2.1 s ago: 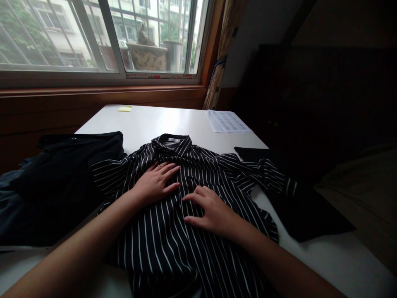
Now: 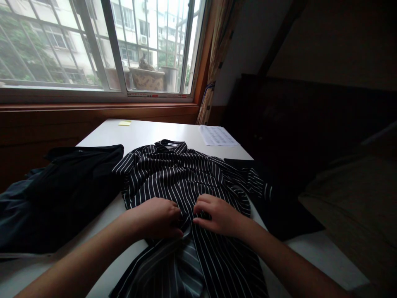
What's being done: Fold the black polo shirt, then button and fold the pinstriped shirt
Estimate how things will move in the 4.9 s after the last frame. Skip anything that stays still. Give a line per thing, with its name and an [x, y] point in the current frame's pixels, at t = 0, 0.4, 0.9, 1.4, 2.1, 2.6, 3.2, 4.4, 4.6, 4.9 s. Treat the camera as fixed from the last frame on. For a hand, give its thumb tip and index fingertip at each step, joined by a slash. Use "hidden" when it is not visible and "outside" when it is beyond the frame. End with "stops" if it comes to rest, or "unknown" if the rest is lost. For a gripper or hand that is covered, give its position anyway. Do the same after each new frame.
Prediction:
black pinstriped shirt: [184, 199] [188, 199] [189, 200] [188, 196] [191, 191] stops
left hand: [179, 233]/[175, 223] [185, 246]/[185, 241] [183, 247]/[181, 250] [176, 223]/[184, 224] [191, 214]/[193, 212] [192, 210]/[190, 213] [194, 208]/[189, 213] [193, 208]/[188, 212] [192, 209]/[190, 211] [192, 209]/[192, 208]
right hand: [196, 221]/[196, 216] [201, 250]/[200, 243] [216, 218]/[217, 222] [199, 218]/[198, 215] [199, 205]/[196, 205] [200, 200]/[198, 202] [198, 204]/[194, 205] stops

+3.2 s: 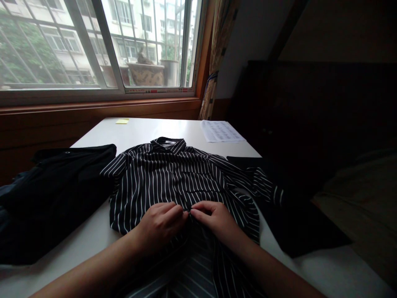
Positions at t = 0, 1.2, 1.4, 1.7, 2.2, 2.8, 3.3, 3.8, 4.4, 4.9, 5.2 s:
left hand: [186, 217]/[181, 221] [185, 216]/[180, 221] [185, 218]/[183, 219] [184, 218]/[185, 215] [184, 216]/[187, 213] [183, 215]/[185, 211] [182, 214]/[186, 212] [183, 219]/[188, 217] stops

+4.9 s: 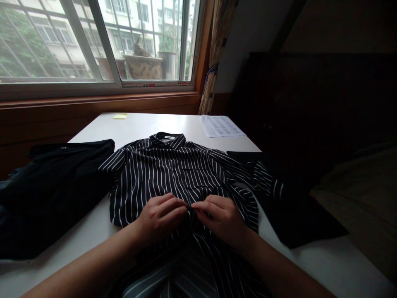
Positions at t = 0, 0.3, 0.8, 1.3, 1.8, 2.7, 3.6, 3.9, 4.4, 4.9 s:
left hand: [183, 215]/[188, 213] [184, 214]/[188, 212] [182, 204]/[185, 203] [173, 200]/[179, 198] [174, 200]/[180, 199] [179, 203]/[183, 203] [185, 208]/[190, 205] [184, 206]/[188, 205] [182, 204]/[187, 204] [186, 209]/[188, 208]
right hand: [197, 211]/[191, 209] [197, 209]/[192, 207] [193, 212]/[193, 211] [193, 219]/[200, 225] [192, 223]/[200, 229] [193, 209]/[189, 208] [192, 205]/[191, 208] [194, 204]/[193, 207] [193, 207]/[192, 210] [194, 212]/[189, 213]

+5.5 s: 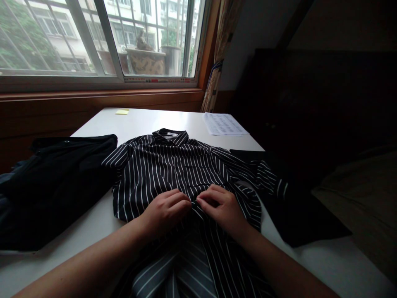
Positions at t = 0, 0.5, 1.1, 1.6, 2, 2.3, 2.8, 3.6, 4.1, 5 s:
left hand: [189, 209]/[192, 209] [188, 206]/[189, 209] [188, 204]/[194, 201] [191, 208]/[194, 205] [189, 204]/[193, 201] [182, 191]/[186, 187] [175, 183]/[177, 181] [174, 197]/[176, 199] [178, 209]/[187, 209] [190, 242]/[201, 226]
right hand: [200, 200]/[198, 202] [193, 214]/[192, 203] [197, 205]/[194, 207] [197, 207]/[193, 209] [198, 205]/[194, 205] [201, 197]/[198, 190] [200, 215]/[192, 214] [192, 232]/[200, 232] [197, 224]/[202, 218] [201, 212]/[199, 211]

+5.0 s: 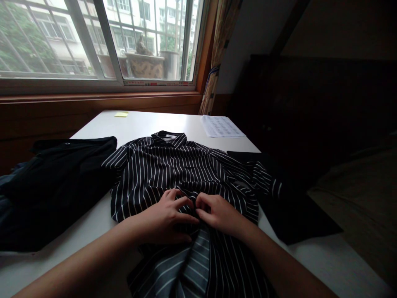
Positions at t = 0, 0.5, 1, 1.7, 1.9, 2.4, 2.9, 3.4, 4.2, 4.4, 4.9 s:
left hand: [188, 240]/[200, 225] [192, 232]/[204, 227] [193, 232]/[199, 227] [192, 224]/[195, 221] [190, 222]/[194, 222] [187, 214]/[196, 212] [187, 215]/[195, 215] [189, 213]/[191, 209] stops
right hand: [199, 211]/[198, 211] [200, 201]/[197, 204] [205, 195]/[206, 195] [207, 195]/[208, 194] [206, 197]/[207, 197] [202, 200]/[202, 201] [201, 201]/[202, 202] [200, 203]/[200, 202] [198, 205]/[197, 204] stops

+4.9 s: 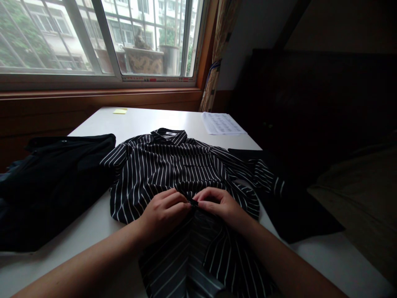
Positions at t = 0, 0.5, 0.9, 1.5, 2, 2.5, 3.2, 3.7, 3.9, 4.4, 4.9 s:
left hand: [188, 209]/[192, 210] [188, 209]/[190, 211] [187, 206]/[193, 202] [187, 209]/[189, 208] [188, 209]/[189, 210] [188, 209]/[188, 212] stops
right hand: [199, 204]/[198, 203] [198, 209]/[197, 210] [196, 210]/[195, 212] [196, 205]/[194, 202] [194, 210]/[193, 208] [195, 211]/[192, 209] stops

